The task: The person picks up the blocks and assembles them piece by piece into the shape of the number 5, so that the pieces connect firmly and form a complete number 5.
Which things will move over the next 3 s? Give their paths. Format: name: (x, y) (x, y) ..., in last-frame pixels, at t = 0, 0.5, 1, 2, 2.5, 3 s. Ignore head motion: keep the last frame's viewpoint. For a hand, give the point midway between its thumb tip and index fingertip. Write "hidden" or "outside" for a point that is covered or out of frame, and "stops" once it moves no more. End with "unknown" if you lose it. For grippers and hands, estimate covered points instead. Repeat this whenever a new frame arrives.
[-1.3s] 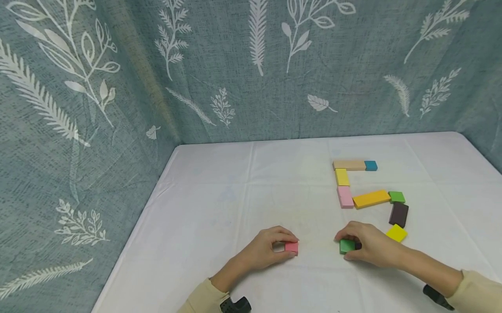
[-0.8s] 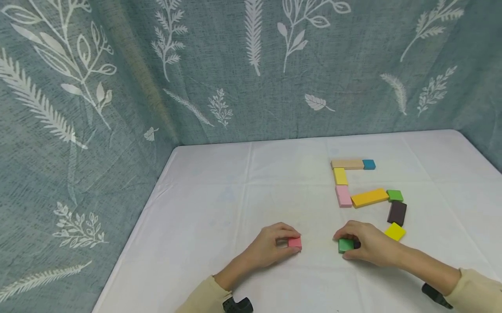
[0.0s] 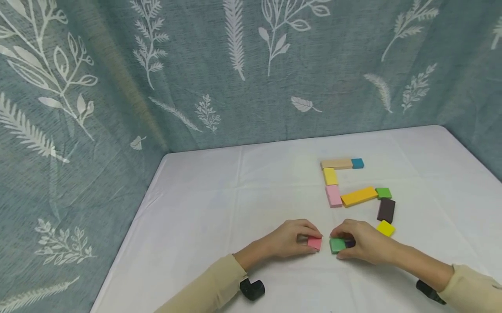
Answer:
small pink square block: (315, 243) (321, 241) stops
left hand: (308, 241) (312, 239) (314, 239) (315, 239) (314, 233) (292, 211)
right hand: (320, 243) (334, 232) (342, 227) (342, 226) (343, 224) (339, 215)

